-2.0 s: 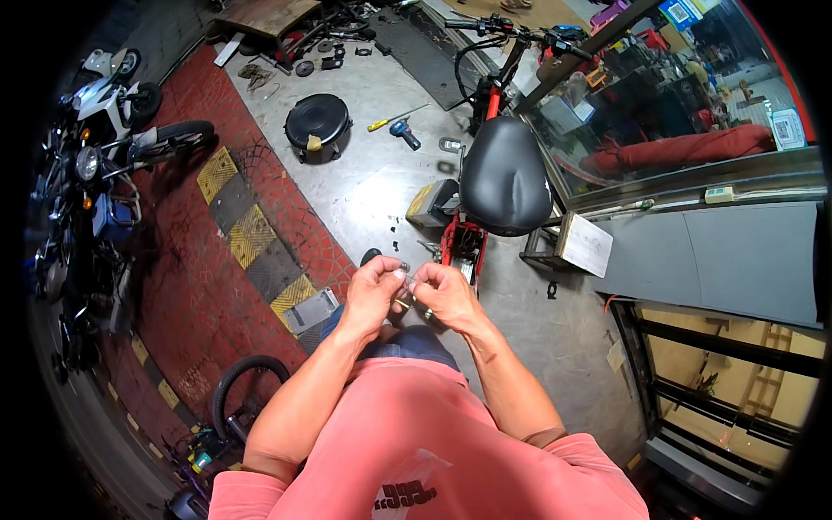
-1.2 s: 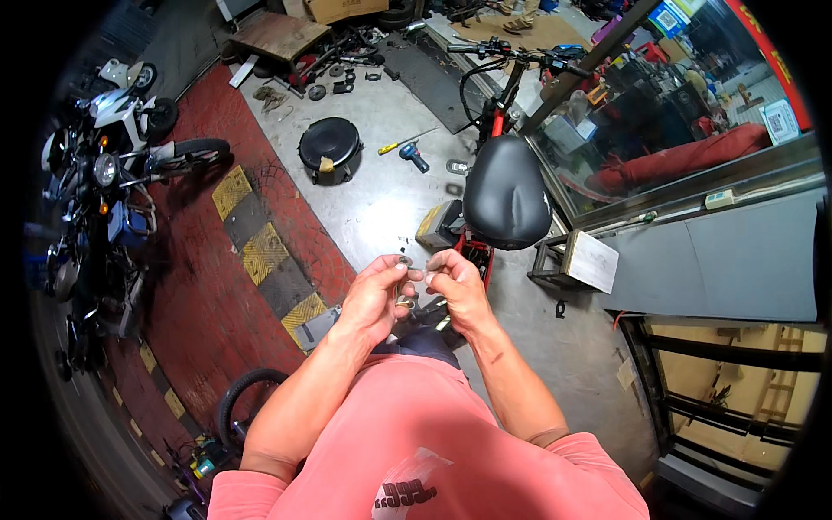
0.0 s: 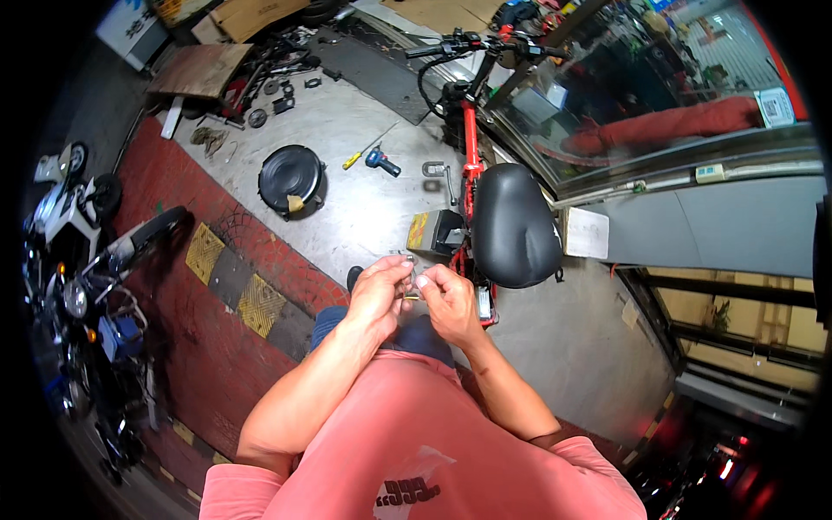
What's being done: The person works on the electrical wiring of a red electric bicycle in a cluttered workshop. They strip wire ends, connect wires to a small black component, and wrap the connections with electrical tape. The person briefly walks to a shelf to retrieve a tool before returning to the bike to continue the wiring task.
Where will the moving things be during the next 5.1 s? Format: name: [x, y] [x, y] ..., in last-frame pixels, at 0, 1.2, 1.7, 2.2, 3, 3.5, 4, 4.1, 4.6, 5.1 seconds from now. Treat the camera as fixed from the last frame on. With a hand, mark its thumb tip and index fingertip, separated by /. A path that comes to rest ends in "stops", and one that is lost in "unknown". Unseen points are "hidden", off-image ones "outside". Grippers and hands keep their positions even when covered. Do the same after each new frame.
black thumb throttle with cable: [413, 299] [442, 217] [394, 219] [379, 295] [325, 261] [304, 253] [314, 261] [313, 253] [335, 206] [357, 249]
left hand: [408, 263]/[410, 262] [437, 158]/[439, 158] [402, 182]/[402, 186] [328, 217]/[326, 215] [341, 264]/[343, 265] [325, 233]/[322, 234] [371, 234]/[369, 239] [373, 231]/[372, 236] [370, 225]/[370, 228] [380, 236]/[379, 238]
right hand: [424, 280]/[423, 285] [429, 229]/[421, 248] [392, 223]/[374, 227] [371, 296]/[367, 276] [322, 287]/[343, 278] [341, 236]/[341, 243] [346, 244]/[345, 247] [348, 232]/[347, 235] [338, 214]/[340, 213] [362, 236]/[365, 229]

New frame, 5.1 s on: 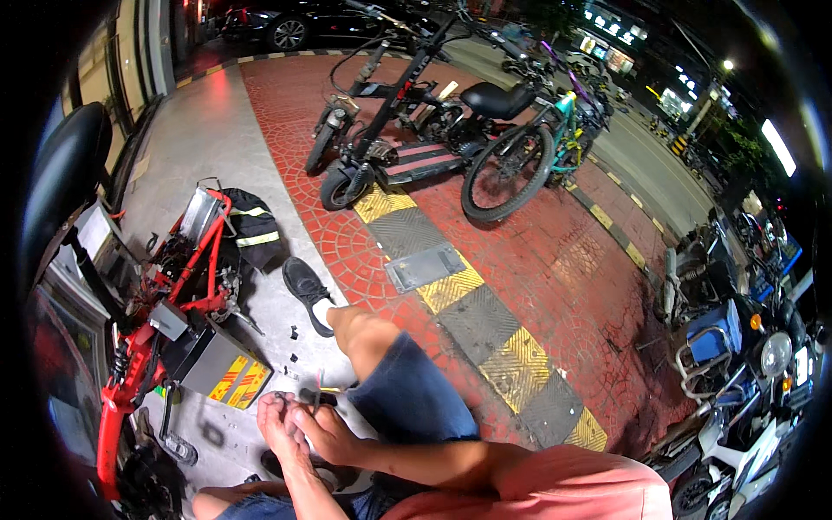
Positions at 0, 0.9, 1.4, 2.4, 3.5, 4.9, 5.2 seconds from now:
black thumb throttle with cable: [316, 398] [239, 415] [197, 314] [185, 318] [179, 303] stops
left hand: [275, 403]/[278, 400] [209, 407]/[205, 397] [180, 338]/[178, 333] [168, 336]/[174, 335] [134, 320]/[130, 316] [168, 311]/[161, 302] [167, 312]/[158, 303]
right hand: [295, 415]/[289, 425] [205, 400]/[219, 398] [195, 328]/[188, 313] [171, 312]/[166, 299] [169, 285]/[166, 279] [158, 286]/[161, 287] [160, 285]/[162, 287]

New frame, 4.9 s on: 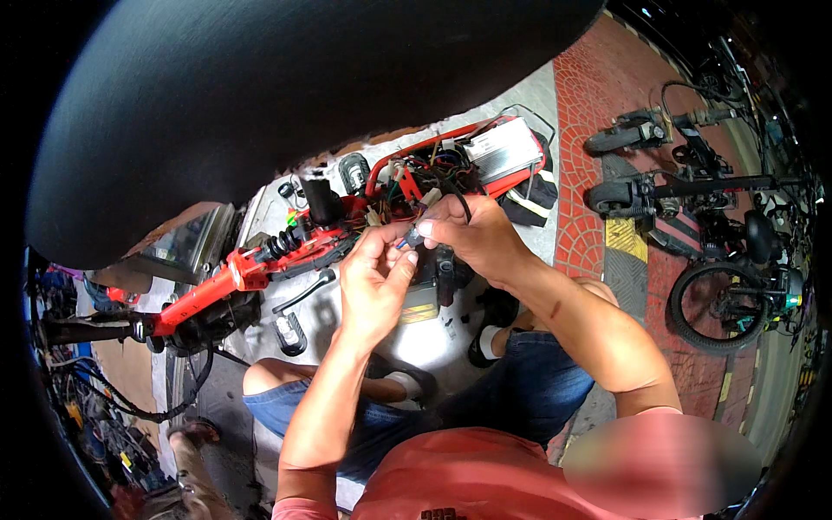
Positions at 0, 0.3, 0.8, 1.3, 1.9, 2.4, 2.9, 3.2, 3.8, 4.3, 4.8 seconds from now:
left hand: [413, 254]/[409, 234] [411, 254]/[405, 234] [412, 252]/[406, 234] [413, 252]/[405, 236] [396, 249]/[400, 237] [393, 251]/[397, 239] [396, 250]/[402, 239] [398, 247]/[405, 240] [399, 243]/[407, 239] stops

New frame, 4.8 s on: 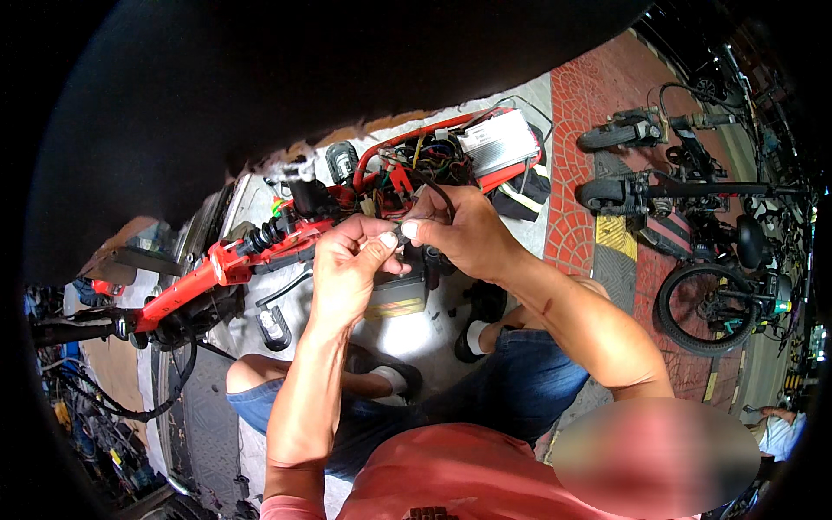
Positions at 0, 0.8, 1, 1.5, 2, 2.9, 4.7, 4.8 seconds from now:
black thumb throttle with cable: [435, 266] [435, 270] [436, 272] [424, 307] [414, 301] [410, 341] [402, 346] [402, 347]
black wiring connector with red and blue wires: [399, 235] [401, 233] [405, 234] [419, 250] [414, 244] [382, 251] [385, 254] [389, 255]
left hand: [391, 234]/[398, 232] [394, 232]/[397, 235] [394, 231]/[401, 225] [398, 250]/[408, 252] [403, 244]/[407, 248] [395, 251]/[400, 264] [394, 258]/[396, 262] [395, 258]/[396, 264]
right hand: [414, 231]/[415, 228] [419, 236]/[422, 236] [421, 239]/[423, 242] [436, 244]/[438, 252] [429, 254]/[435, 263] [401, 313]/[394, 296] [388, 295]/[387, 282] [389, 296]/[388, 285]

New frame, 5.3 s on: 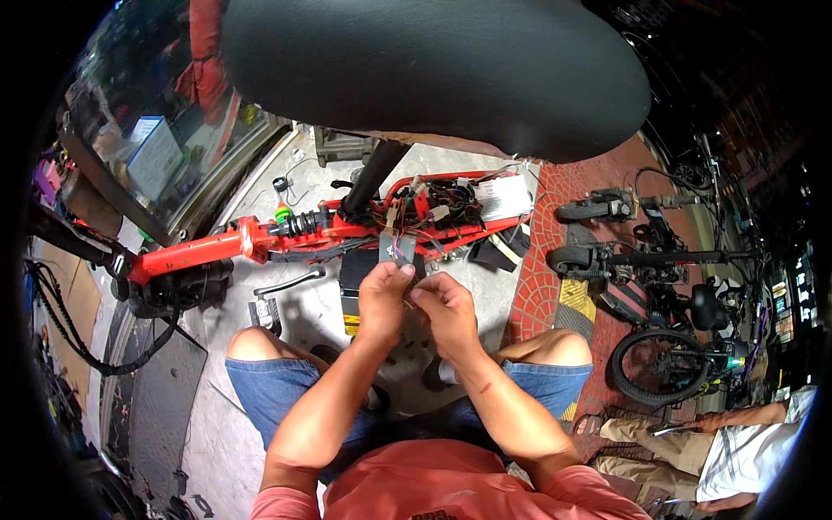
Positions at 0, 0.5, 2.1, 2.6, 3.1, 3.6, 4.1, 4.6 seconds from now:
black thumb throttle with cable: [408, 312] [412, 326] [383, 351] [384, 353] [384, 353] [388, 337] [385, 346] [397, 345]
left hand: [408, 266]/[408, 273] [413, 266]/[411, 274] [411, 270]/[409, 283] [416, 272]/[410, 281] [417, 277]/[410, 282] [417, 285]/[417, 286] [411, 281]/[415, 276] [398, 276]/[410, 279]
right hand: [414, 292]/[416, 292] [423, 303]/[417, 308] [428, 289]/[428, 285] [426, 292]/[427, 292] [428, 292]/[430, 293] [431, 295]/[429, 298] [441, 274]/[439, 274] [429, 318]/[424, 301]

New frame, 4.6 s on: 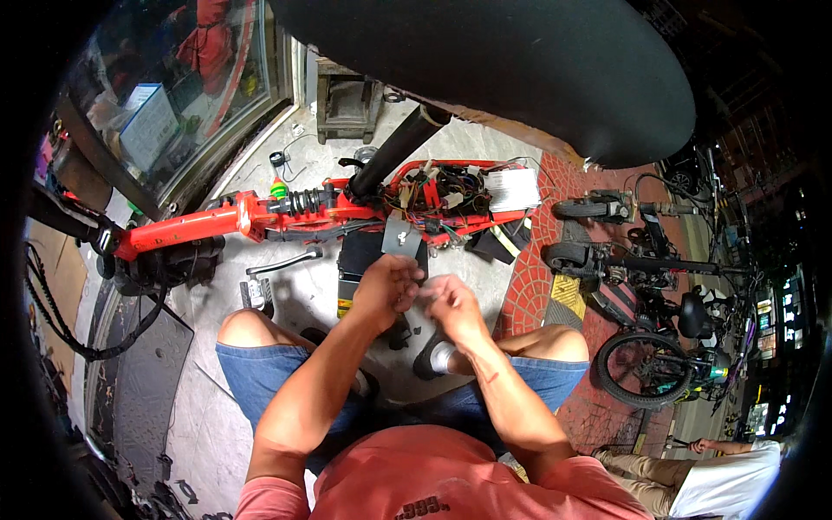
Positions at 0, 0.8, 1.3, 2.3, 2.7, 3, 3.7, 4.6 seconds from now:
left hand: [402, 262]/[413, 265] [417, 283]/[419, 280] [416, 271]/[415, 276] [401, 213]/[402, 220] [384, 237]/[381, 240] [385, 245]/[383, 247] [404, 246]/[402, 248] [422, 254]/[422, 249]
right hand: [428, 306]/[425, 289] [422, 318]/[421, 311] [431, 275]/[432, 274] [429, 216]/[425, 215] [410, 239]/[409, 233] [409, 240]/[408, 229] [427, 240]/[426, 230] [449, 249]/[456, 242]

